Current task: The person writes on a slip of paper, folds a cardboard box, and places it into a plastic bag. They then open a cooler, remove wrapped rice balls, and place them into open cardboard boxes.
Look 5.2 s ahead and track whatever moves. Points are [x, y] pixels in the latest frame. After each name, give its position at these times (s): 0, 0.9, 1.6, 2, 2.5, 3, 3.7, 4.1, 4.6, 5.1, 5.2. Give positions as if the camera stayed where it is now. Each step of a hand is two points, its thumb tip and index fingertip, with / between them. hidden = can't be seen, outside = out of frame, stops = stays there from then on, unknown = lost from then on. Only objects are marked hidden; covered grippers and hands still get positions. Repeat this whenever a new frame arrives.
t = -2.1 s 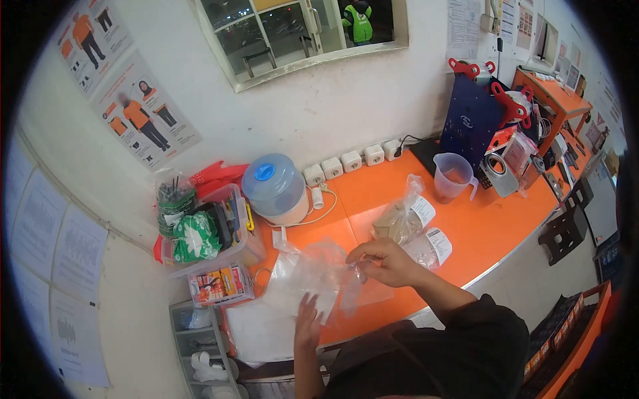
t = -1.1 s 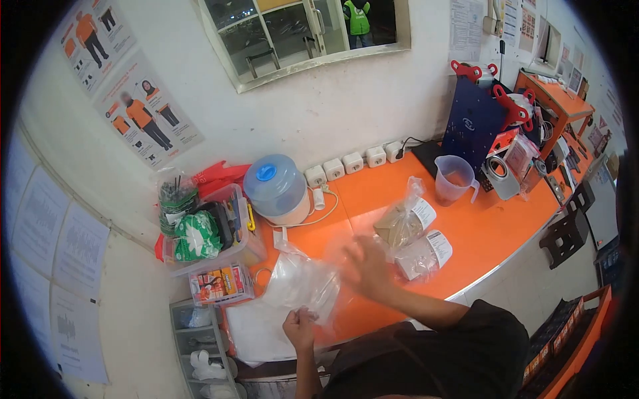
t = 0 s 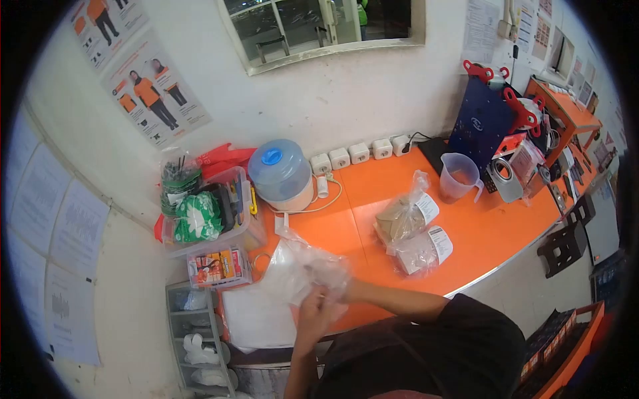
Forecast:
clear plastic carrier bag: [319, 279] [305, 279] outside outside outside outside outside outside outside outside outside
left hand: [327, 292]/[326, 298] [283, 324]/[278, 329] outside outside outside outside outside outside outside outside outside
right hand: [317, 288]/[312, 281] [326, 225]/[294, 212] outside outside outside outside outside outside outside [358, 396]/[350, 393] [366, 392]/[356, 387]

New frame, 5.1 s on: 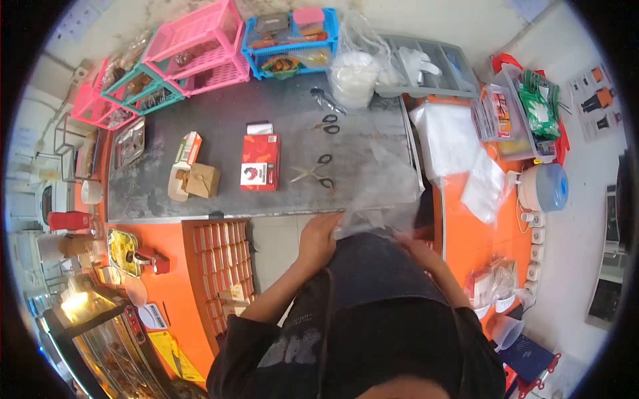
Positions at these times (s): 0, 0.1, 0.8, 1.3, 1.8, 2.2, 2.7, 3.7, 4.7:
clear plastic carrier bag: [381, 198] [367, 193] [353, 207] [356, 176] [387, 175] [383, 168] [369, 161] [367, 162] [373, 160]
left hand: [334, 229]/[342, 216] [333, 227]/[338, 215] [260, 196]/[270, 204] [301, 165]/[299, 154] [318, 154]/[308, 136] [326, 147]/[332, 141] [333, 154]/[322, 146] [368, 163]/[365, 152] [357, 174]/[357, 149]
right hand: [409, 238]/[410, 229] [401, 243]/[409, 234] [430, 214]/[414, 203] [421, 196]/[412, 189] [456, 164]/[439, 152] [442, 151]/[435, 142] [418, 151]/[423, 136] [387, 180]/[383, 149] [389, 176]/[383, 141]

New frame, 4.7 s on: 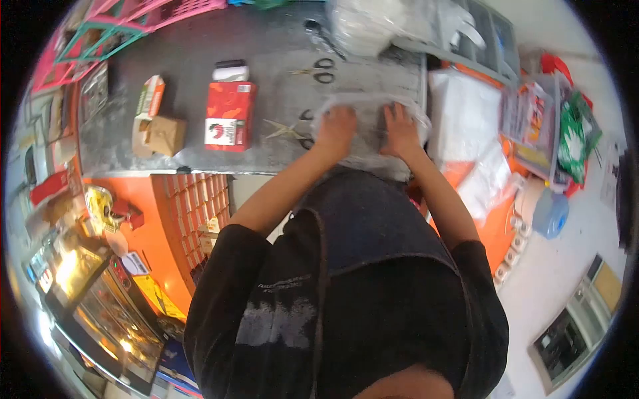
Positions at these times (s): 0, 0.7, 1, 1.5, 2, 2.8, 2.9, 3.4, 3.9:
red food box with paper slip: [230, 115] [229, 112] [363, 125] [385, 126] [391, 121] [389, 123] stops
thin clear plastic glove: hidden hidden hidden hidden hidden [467, 15] [472, 15] [465, 12] [517, 12]
left hand: [346, 141]/[352, 112] [246, 138]/[223, 125] [340, 165]/[334, 136] [376, 152]/[382, 126] [388, 136]/[400, 122] [372, 135]/[378, 122] [373, 134]/[378, 121] [372, 136]/[376, 123] [369, 135]/[373, 122]
right hand: [383, 151]/[387, 107] [364, 135]/[369, 107] [402, 115]/[400, 96] [412, 148]/[416, 138] [391, 159]/[395, 145] [464, 15]/[462, 18] [483, 16]/[477, 15] [467, 8]/[465, 10] [512, 17]/[511, 23]

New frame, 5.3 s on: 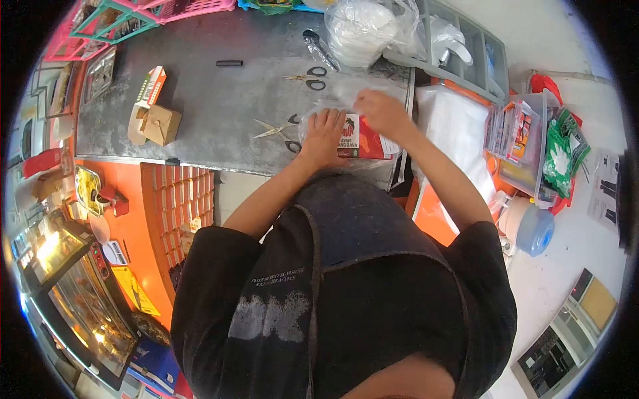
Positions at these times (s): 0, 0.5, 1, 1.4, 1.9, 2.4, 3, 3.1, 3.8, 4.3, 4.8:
clear plastic carrier bag: [349, 138] [351, 140] [349, 133] [357, 134] [367, 137] [370, 130] [363, 132] [362, 127] [365, 131] [371, 128] [387, 130]
red food box with paper slip: [359, 138] [363, 144] [357, 132] [361, 132] [363, 133] [350, 129] [342, 119] [341, 120] [339, 116] [368, 126] [402, 138]
left hand: [346, 160]/[343, 113] [341, 165]/[344, 123] [334, 153]/[311, 120] [310, 137]/[306, 139] [313, 128]/[304, 114] [353, 128]/[355, 122] [365, 166]/[363, 166] [377, 166]/[376, 165] [393, 167]/[398, 165] [330, 106]/[338, 102] [383, 135]/[380, 101]
right hand: [366, 112]/[356, 105] [341, 103]/[352, 125] [399, 122]/[403, 118] [414, 131]/[409, 125] [427, 144]/[430, 139] [391, 147]/[404, 131] [344, 130]/[352, 108] [338, 133]/[347, 109] [339, 135]/[344, 107] [394, 150]/[396, 128] [452, 144]/[440, 137]

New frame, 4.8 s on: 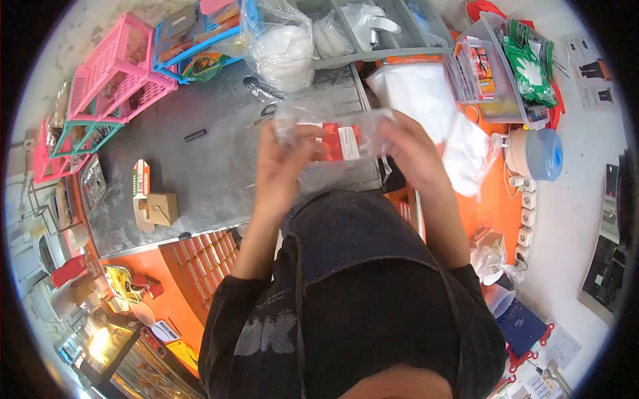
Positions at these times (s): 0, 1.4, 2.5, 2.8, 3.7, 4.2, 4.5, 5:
clear plastic carrier bag: [332, 138] [335, 138] [316, 125] [323, 134] [332, 205] [303, 198] [326, 142] [348, 127]
red food box with paper slip: [332, 142] [342, 142] [346, 134] [337, 147] [355, 177] [328, 168] [324, 138] [326, 135]
left hand: [311, 149]/[298, 121] [350, 150]/[348, 125] [347, 126]/[343, 109] [337, 121]/[340, 116] [359, 160]/[329, 111] [304, 104]/[301, 103] [306, 146]/[296, 122] [331, 134]/[332, 119]
right hand: [386, 121]/[374, 121] [329, 142]/[332, 117] [370, 124]/[371, 125] [352, 136]/[352, 138] [333, 194]/[291, 132] [283, 126]/[264, 121] [356, 21]/[354, 20] [330, 40]/[330, 37]

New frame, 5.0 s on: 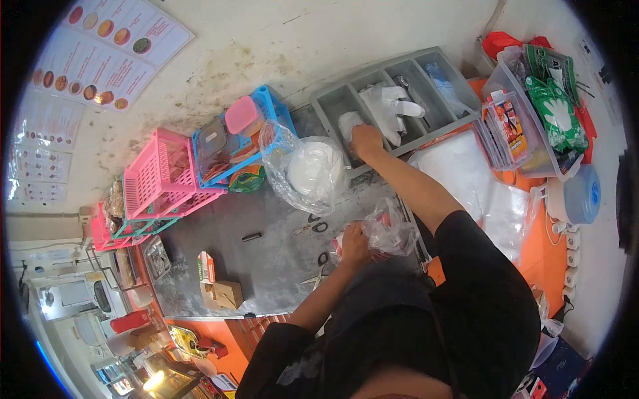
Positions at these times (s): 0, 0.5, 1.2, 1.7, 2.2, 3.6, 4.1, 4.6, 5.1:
clear plastic carrier bag: [384, 234] [379, 236] [364, 226] [372, 225] [375, 235] [354, 232] [355, 236] stops
white zip tie: hidden hidden [393, 179] [394, 230] [410, 237] [367, 261] [373, 244] stops
right hand: [358, 140]/[358, 136] [356, 134]/[358, 134] [387, 191]/[386, 192] [391, 228]/[390, 227] [407, 237]/[409, 234] [373, 261]/[373, 255] [381, 247]/[379, 244] [385, 245]/[381, 242] [386, 244]/[383, 243]

